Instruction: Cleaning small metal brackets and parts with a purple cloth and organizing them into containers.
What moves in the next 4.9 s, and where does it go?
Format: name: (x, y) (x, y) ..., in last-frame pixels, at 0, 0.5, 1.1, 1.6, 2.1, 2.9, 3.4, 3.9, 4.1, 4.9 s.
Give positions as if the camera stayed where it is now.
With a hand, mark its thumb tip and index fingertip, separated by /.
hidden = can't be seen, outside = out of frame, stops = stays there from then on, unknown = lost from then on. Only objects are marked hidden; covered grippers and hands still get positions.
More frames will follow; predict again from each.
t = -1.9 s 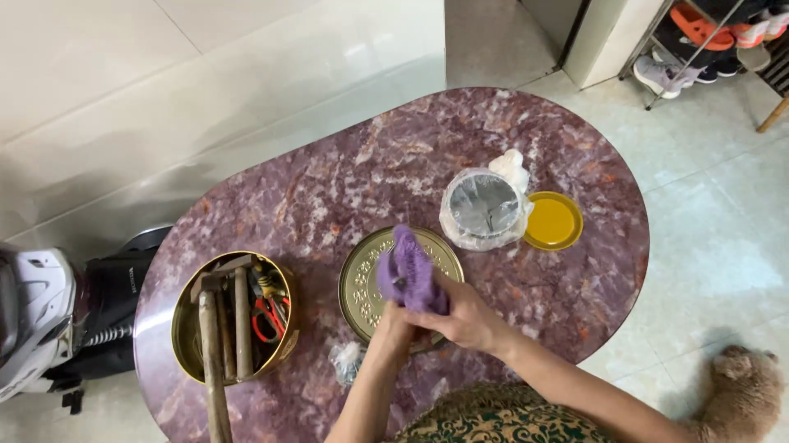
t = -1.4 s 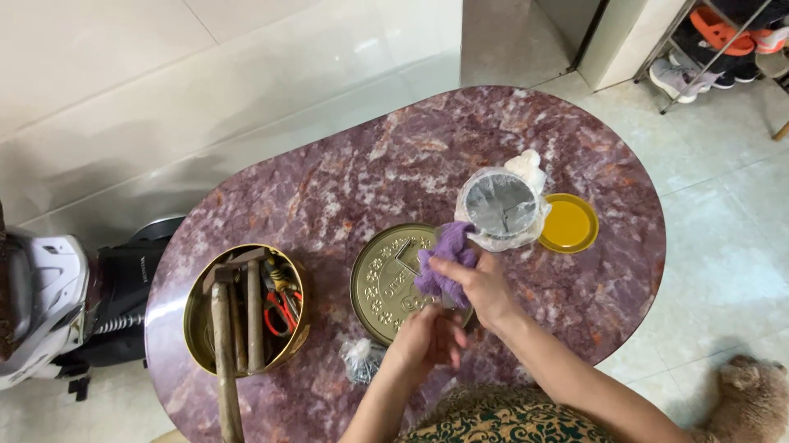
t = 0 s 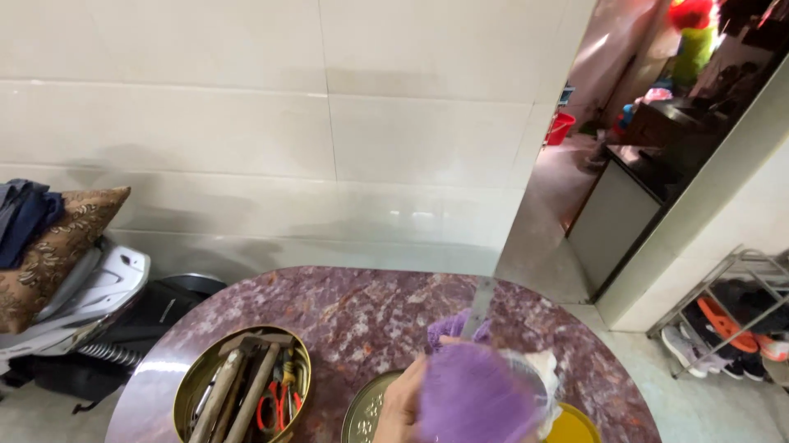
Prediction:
purple cloth: (475, 388) (464, 313) (446, 358) (445, 369) (433, 376) (424, 406) (463, 382) (471, 372) (479, 355) (448, 321)
L-shaped metal bracket: (477, 310) (429, 316) (402, 327) (383, 365) (377, 344) (405, 358) (484, 423) outside outside (384, 405)
left hand: (444, 380)/(452, 371) (425, 373)/(433, 371) (382, 344)/(396, 360) (375, 359)/(386, 363) (388, 360)/(395, 366) (397, 364)/(406, 368) (469, 414)/(471, 420) (461, 409)/(475, 413) (463, 404)/(476, 408) (382, 408)/(396, 418)
right hand: (456, 395)/(457, 346) (477, 342)/(468, 307) (425, 395)/(416, 378) (438, 409)/(423, 371) (454, 395)/(445, 381) (443, 425)/(435, 406) (468, 395)/(466, 377) (470, 385)/(477, 367) (479, 366)/(489, 340) (446, 321)/(450, 310)

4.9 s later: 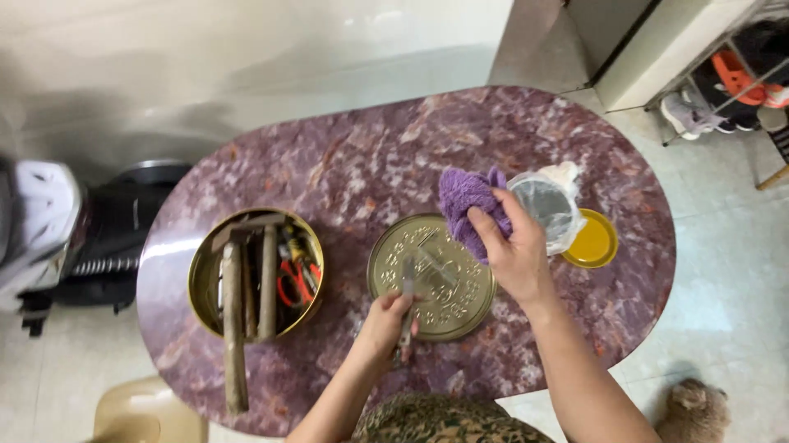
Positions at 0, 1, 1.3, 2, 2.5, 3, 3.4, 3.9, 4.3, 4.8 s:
purple cloth: (472, 207) (162, 253) outside (43, 316) (177, 322) (252, 304) (364, 297) (355, 301) stops
L-shaped metal bracket: (408, 295) (328, 258) (331, 261) (338, 269) (344, 278) (355, 279) (373, 300) (376, 310) (383, 292) (390, 280)
nested L-shaped metal brackets: (433, 260) (433, 260) (433, 260) (433, 260) (433, 260) (433, 260) (433, 260) (423, 255) (434, 248) (396, 283)
left hand: (408, 299)/(423, 303) (322, 259)/(328, 247) (350, 289)/(362, 279) (346, 290)/(346, 264) (337, 273)/(339, 263) (353, 277)/(356, 268) (350, 275)/(354, 270) (357, 286)/(363, 280) (371, 280)/(374, 279) (378, 272)/(382, 267)
right hand: (473, 213)/(475, 195) (400, 265)/(407, 246) (350, 290)/(346, 261) (345, 278)/(347, 252) (388, 314)/(391, 294) (384, 317)/(391, 314) (439, 325)/(454, 299) (430, 276)/(436, 261) (439, 266)/(445, 261) (406, 303)/(405, 288)

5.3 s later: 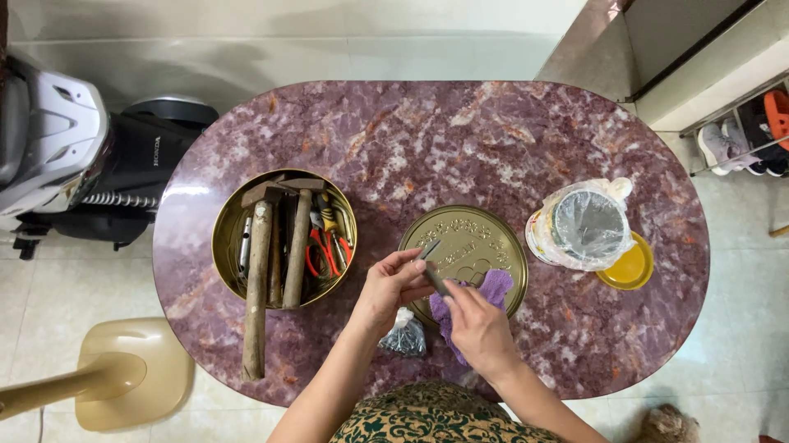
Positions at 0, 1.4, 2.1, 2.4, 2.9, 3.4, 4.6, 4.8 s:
purple cloth: (469, 308) (469, 308) (469, 308) (469, 308) (469, 308) (469, 308) (476, 276) (464, 293)
L-shaped metal bracket: (430, 268) (387, 264) (361, 237) (351, 226) (334, 208) (340, 250) (336, 255) (336, 255)
nested L-shaped metal brackets: (434, 272) (390, 268) (363, 239) (353, 227) (337, 210) (344, 252) (339, 257) (339, 257)
left hand: (418, 263)/(422, 251) (392, 262)/(388, 255) (325, 239)/(306, 229) (342, 243)/(328, 226) (332, 223)/(318, 212) (326, 249)/(316, 237) (430, 312)/(413, 285) (419, 313)/(415, 290)
right hand: (445, 303)/(446, 282) (425, 315)/(421, 289) (427, 337)/(419, 318) (426, 341)/(421, 323) (442, 324)/(438, 305) (442, 331)/(437, 313) (466, 315)/(466, 282) (469, 328)/(462, 304)

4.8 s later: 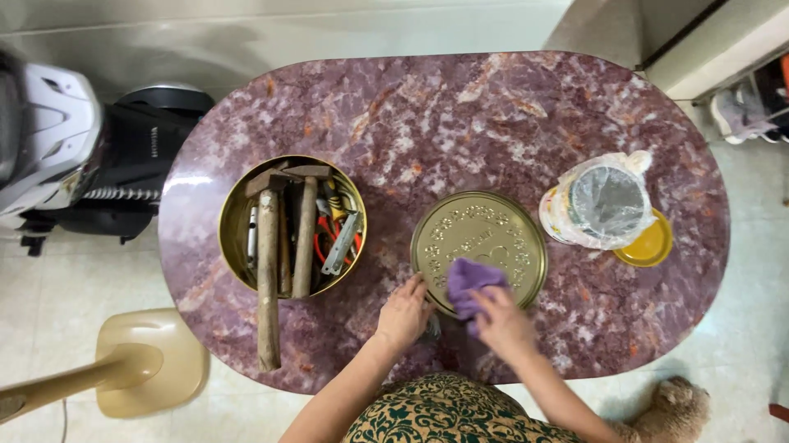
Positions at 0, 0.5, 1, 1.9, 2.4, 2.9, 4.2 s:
purple cloth: (475, 287) (537, 296) (540, 297) (533, 305) stops
L-shaped metal bracket: (341, 244) (350, 231) (348, 228) (431, 238) (462, 265) (439, 292) (334, 249)
nested L-shaped metal brackets: (345, 246) (353, 234) (351, 230) (436, 237) (466, 265) (441, 291) (337, 249)
left hand: (427, 303)/(422, 279) (351, 248)/(338, 235) (344, 239)/(334, 230) (425, 245)/(438, 252) (459, 281)/(472, 270) (443, 280)/(446, 281) (312, 277)/(307, 262)
right hand: (478, 317)/(471, 292) (543, 313)/(556, 289) (534, 318)/(551, 291) (516, 287)/(528, 258) (489, 275)/(485, 252) (456, 282)/(446, 259) (345, 233)/(353, 236)

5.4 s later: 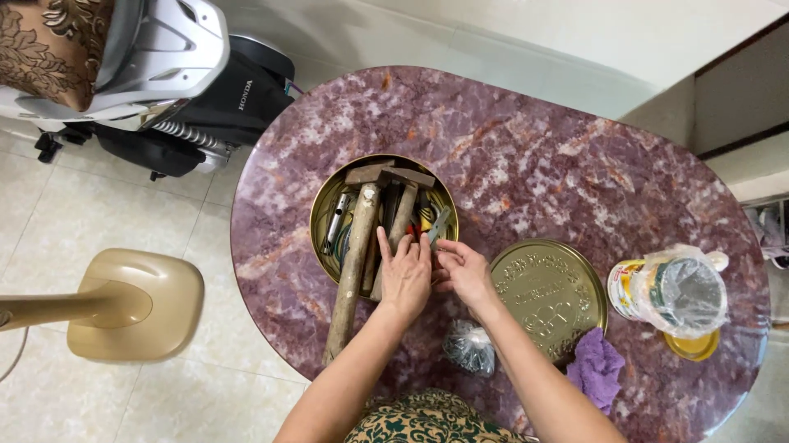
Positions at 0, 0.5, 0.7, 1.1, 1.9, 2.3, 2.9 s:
L-shaped metal bracket: (438, 228) (440, 241) (443, 225) (431, 223) (422, 239) stops
nested L-shaped metal brackets: (440, 229) (442, 243) (446, 226) (434, 223) (424, 241) stops
left hand: (423, 268)/(420, 235) (438, 259)/(434, 232) (435, 256)/(434, 233) (429, 279)/(428, 247) (409, 273)/(417, 239) (457, 331)/(469, 311) (482, 334)/(480, 324)
right hand: (441, 255)/(437, 244) (452, 264)/(443, 259) (458, 243)/(433, 254) (425, 240)/(421, 236) (474, 272)/(474, 262) (480, 341)/(484, 324) (493, 334)/(495, 324)

